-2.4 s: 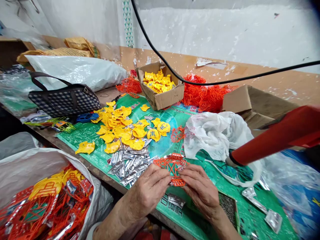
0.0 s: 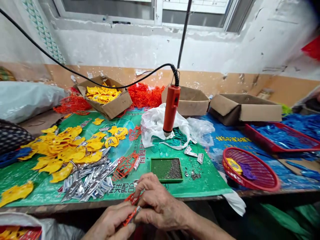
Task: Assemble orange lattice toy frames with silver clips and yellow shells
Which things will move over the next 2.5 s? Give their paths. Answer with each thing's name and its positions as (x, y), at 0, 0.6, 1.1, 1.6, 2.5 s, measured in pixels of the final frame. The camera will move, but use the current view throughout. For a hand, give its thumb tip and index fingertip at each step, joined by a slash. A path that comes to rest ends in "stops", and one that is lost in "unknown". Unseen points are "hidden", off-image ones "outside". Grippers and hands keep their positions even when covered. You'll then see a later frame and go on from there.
orange lattice toy frame with green center: (134, 205) (148, 205) (143, 186) (141, 181) (142, 182)
red electric screwdriver: (171, 109) (171, 109) (171, 109) (176, 124) (181, 131)
right hand: (131, 222)/(140, 213) (153, 206)/(157, 183) (173, 118)/(178, 102) (164, 132)/(166, 128) (166, 139)/(170, 138)

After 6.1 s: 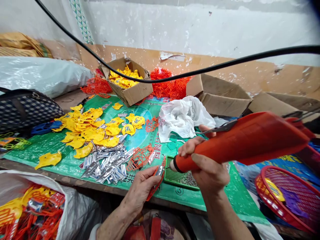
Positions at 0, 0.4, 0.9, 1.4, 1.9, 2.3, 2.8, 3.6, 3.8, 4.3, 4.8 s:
orange lattice toy frame with green center: (158, 180) (155, 176) (156, 171) (158, 174) (158, 172) (159, 176) (158, 178) (157, 179) (158, 179) (156, 180) (156, 176)
red electric screwdriver: hidden (230, 137) (223, 136) (223, 137) (223, 137) (243, 135) hidden hidden hidden hidden hidden
left hand: (165, 178)/(170, 171) (161, 170)/(161, 163) (161, 168)/(160, 160) (163, 170)/(162, 168) (163, 165)/(161, 167) (164, 164)/(157, 172) (163, 167)/(161, 174) (162, 167)/(162, 173) (163, 168)/(161, 175) (161, 166)/(160, 173) (160, 163)/(159, 170)
right hand: (192, 154)/(202, 132) (201, 142)/(209, 140) (196, 143)/(203, 139) (196, 143)/(201, 142) (196, 143)/(201, 142) (206, 144)/(214, 130) (177, 151)/(185, 127) (170, 155)/(172, 155) (167, 161)/(169, 157) (164, 165)/(171, 144) (176, 158)/(179, 154)

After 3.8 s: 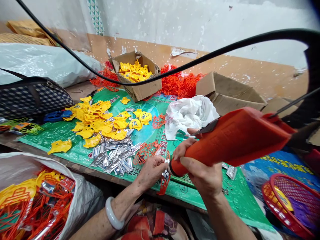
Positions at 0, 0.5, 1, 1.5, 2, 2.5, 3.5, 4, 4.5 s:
orange lattice toy frame with green center: (165, 175) (162, 175) (163, 171) (159, 168) (154, 169) (147, 175) (131, 168) (139, 164) (163, 165)
red electric screwdriver: hidden hidden hidden (241, 133) (234, 132) (227, 117) (214, 91) stops
yellow shell with blue stripes: (135, 124) (135, 124) (135, 124) (135, 124) (135, 124) (135, 124) (146, 133) (155, 141) (176, 165)
left hand: (170, 164)/(168, 171) (168, 162)/(167, 169) (168, 159)/(166, 165) (159, 156)/(161, 160) (155, 156)/(157, 154) (145, 166)/(151, 155) (130, 158)/(134, 147) (141, 162)/(145, 143) (160, 177)/(177, 159)
right hand: (179, 157)/(181, 153) (176, 161)/(184, 141) (190, 155)/(194, 151) (194, 143)/(201, 142) (191, 140)/(196, 141) unknown

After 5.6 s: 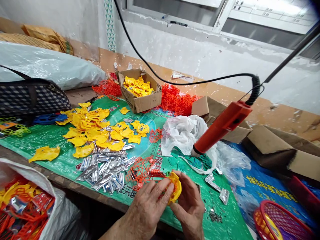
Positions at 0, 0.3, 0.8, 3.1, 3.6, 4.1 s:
orange lattice toy frame with green center: (159, 180) (158, 182) (157, 219) hidden hidden outside
yellow shell with blue stripes: (174, 187) (169, 185) (158, 184) hidden hidden outside
left hand: (161, 203)/(175, 184) (157, 202)/(174, 190) (161, 203)/(164, 191) unknown
right hand: (171, 202)/(183, 178) (164, 196)/(173, 173) (154, 177)/(155, 177) unknown

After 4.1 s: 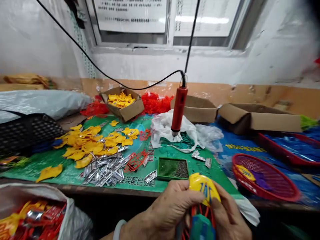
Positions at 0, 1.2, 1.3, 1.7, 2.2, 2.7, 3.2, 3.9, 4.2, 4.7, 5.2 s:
orange lattice toy frame with green center: (201, 225) (155, 201) (156, 199) (156, 200) (150, 204) (150, 205) (153, 207) (149, 200) (149, 201) (146, 202) (147, 203)
red electric screwdriver: (179, 110) (180, 116) (178, 119) (182, 113) (184, 106) stops
yellow shell with blue stripes: (204, 189) (156, 179) (157, 178) (157, 180) (153, 182) (152, 183) (155, 183) (151, 178) stops
green screw tray: (173, 169) (173, 169) (173, 169) (173, 169) (173, 173) (193, 166) (206, 169) (181, 174) (184, 167) (185, 169) (186, 173)
left hand: (209, 203)/(214, 202) (160, 180)/(160, 186) (161, 179)/(162, 185) (161, 180)/(163, 186) (154, 183)/(157, 185) (153, 184)/(152, 187) (157, 185)/(158, 189) (154, 182)/(150, 185) stops
right hand: (203, 193)/(202, 184) (173, 130)/(174, 128) (173, 136)/(175, 135) (176, 133)/(182, 129) (163, 165)/(158, 168) (189, 151)/(187, 154) (213, 159)/(213, 163) (194, 161)/(190, 160) (196, 160)/(191, 158) (194, 160)/(189, 159) (194, 162)/(190, 163)

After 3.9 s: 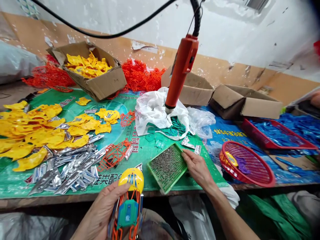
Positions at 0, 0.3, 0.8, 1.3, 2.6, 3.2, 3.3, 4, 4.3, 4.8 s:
green screw tray: (168, 167) (172, 160) (172, 163) (173, 167) (169, 166) (171, 169) (166, 163) (176, 163) (174, 162) (177, 164)
left hand: (136, 187)/(130, 190) (136, 185)/(132, 186) (133, 185)/(130, 187) (134, 186)/(131, 189) (134, 183)/(132, 182) (139, 186)/(133, 188) stops
right hand: (184, 153)/(178, 150) (186, 151)/(180, 148) (183, 151)/(178, 149) (184, 154)/(178, 154) (187, 155)/(183, 152) stops

